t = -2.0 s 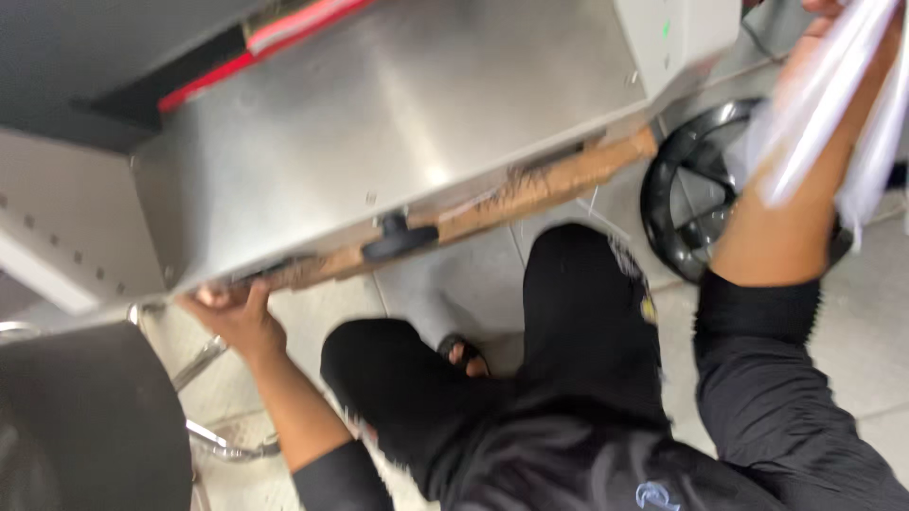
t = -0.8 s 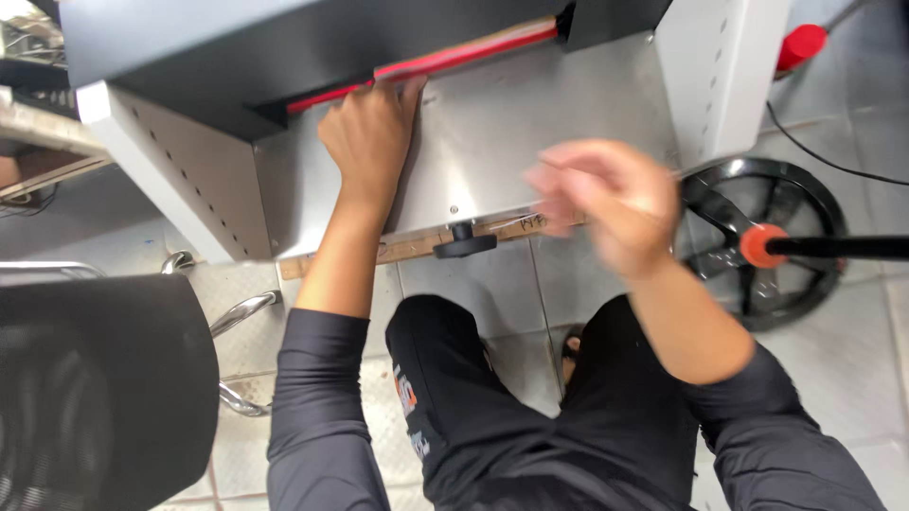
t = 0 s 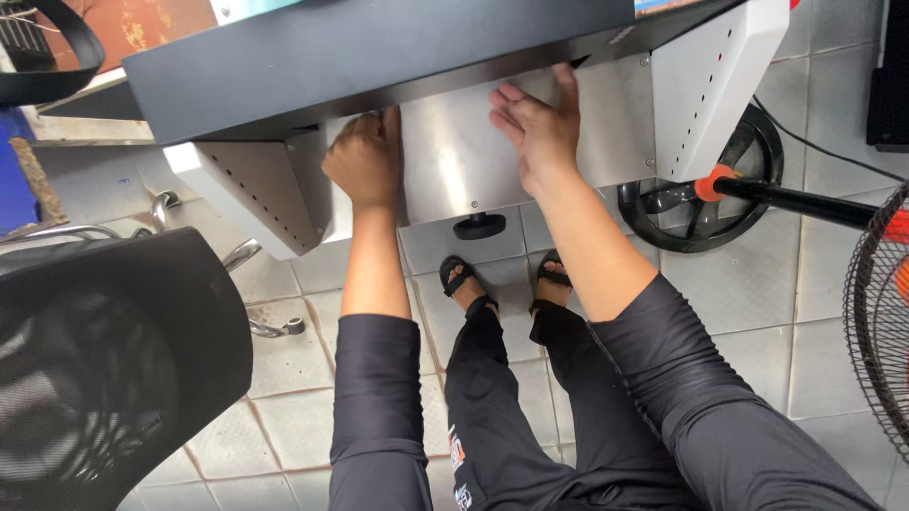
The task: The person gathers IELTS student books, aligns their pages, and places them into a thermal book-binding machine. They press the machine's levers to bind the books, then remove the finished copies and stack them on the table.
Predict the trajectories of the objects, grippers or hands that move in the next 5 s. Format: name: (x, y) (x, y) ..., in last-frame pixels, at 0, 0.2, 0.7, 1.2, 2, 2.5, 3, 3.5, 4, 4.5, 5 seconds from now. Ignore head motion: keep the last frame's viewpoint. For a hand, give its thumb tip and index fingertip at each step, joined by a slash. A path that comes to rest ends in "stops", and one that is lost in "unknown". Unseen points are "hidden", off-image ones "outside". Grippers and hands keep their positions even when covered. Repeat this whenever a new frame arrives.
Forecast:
yellow IELTS book: (473, 65) (474, 73) (475, 93) (479, 171) outside outside outside outside outside stops
left hand: (394, 104)/(380, 128) (391, 108)/(363, 112) (396, 114)/(360, 106) (456, 272)/(469, 259) outside outside outside outside outside outside outside
right hand: (521, 97)/(551, 65) (526, 86)/(537, 72) (500, 87)/(511, 109) (502, 272)/(521, 277) (317, 477)/(329, 447) outside outside outside outside outside outside

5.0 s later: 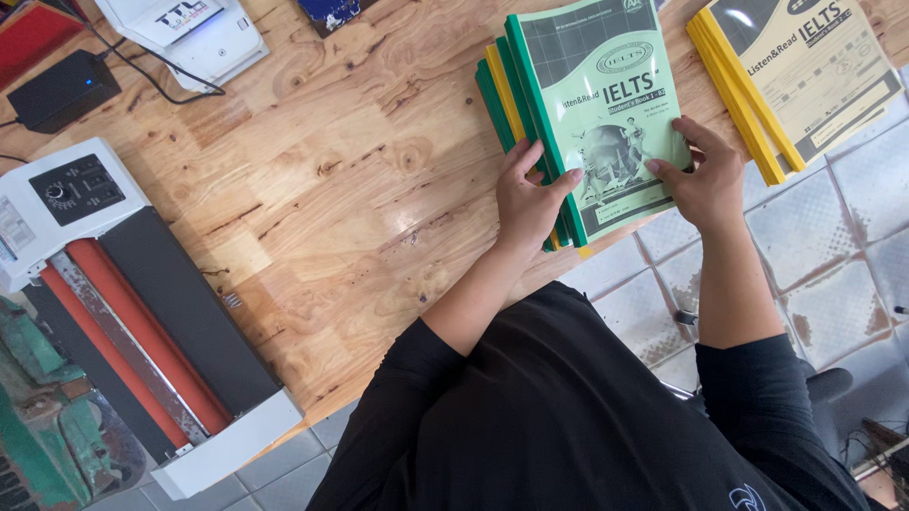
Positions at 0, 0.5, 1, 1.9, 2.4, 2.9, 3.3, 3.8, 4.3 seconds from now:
bundle of green IELTS books: (602, 116) (597, 118) (653, 112) (673, 119) (629, 121) outside outside outside outside
left hand: (579, 170)/(547, 136) (573, 125)/(549, 116) (620, 151)/(593, 120) (601, 164)/(581, 122) (585, 162)/(569, 124) (661, 483)/(669, 480) outside outside outside
right hand: (651, 163)/(679, 122) (648, 170)/(676, 129) (681, 148)/(725, 83) (660, 163)/(691, 126) (640, 172)/(666, 150) outside outside outside outside

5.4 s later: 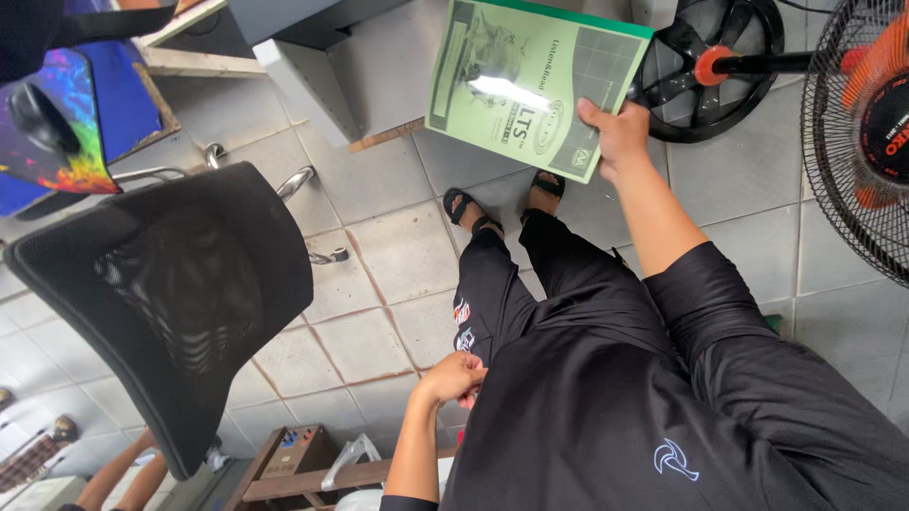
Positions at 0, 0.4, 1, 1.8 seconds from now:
bundle of green IELTS books: (534, 85) (513, 67) (504, 34) (500, 24)
left hand: (494, 370)/(479, 384) (489, 373)/(482, 385) (484, 248)/(469, 252) (453, 79)/(454, 86)
right hand: (577, 98)/(580, 89) (554, 87)/(552, 84) (523, 46)/(524, 44) (539, 97)/(542, 86)

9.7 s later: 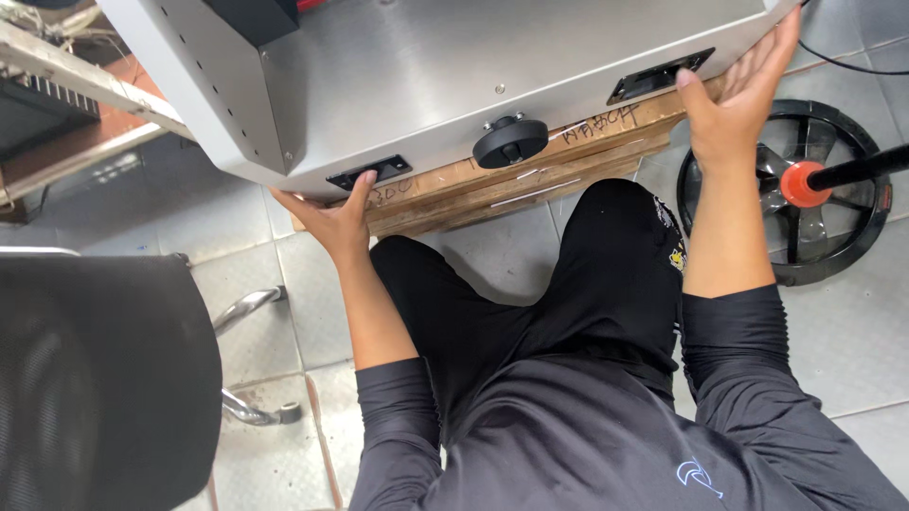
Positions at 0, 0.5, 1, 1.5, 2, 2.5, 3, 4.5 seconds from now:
right hand: (687, 89)/(787, 19) (672, 99)/(798, 33) (667, 95)/(798, 27) (670, 93)/(800, 30) (674, 96)/(800, 31) (672, 93)/(797, 29) (670, 93)/(798, 26) (668, 87)/(801, 25)

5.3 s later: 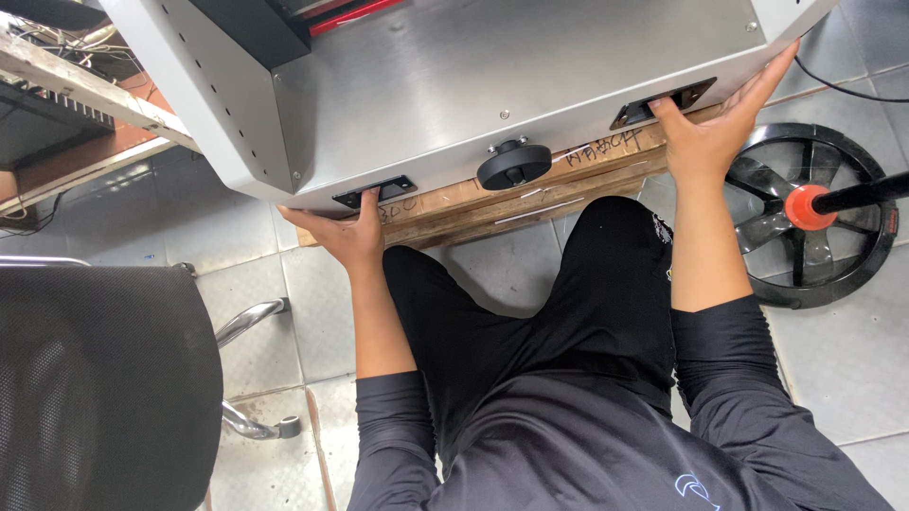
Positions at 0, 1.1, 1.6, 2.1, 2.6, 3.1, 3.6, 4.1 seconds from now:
right hand: (661, 112)/(786, 52) (650, 100)/(780, 42) (643, 95)/(776, 38) (648, 99)/(780, 39) (650, 98)/(780, 41) (652, 100)/(784, 41) (651, 9)/outside outside

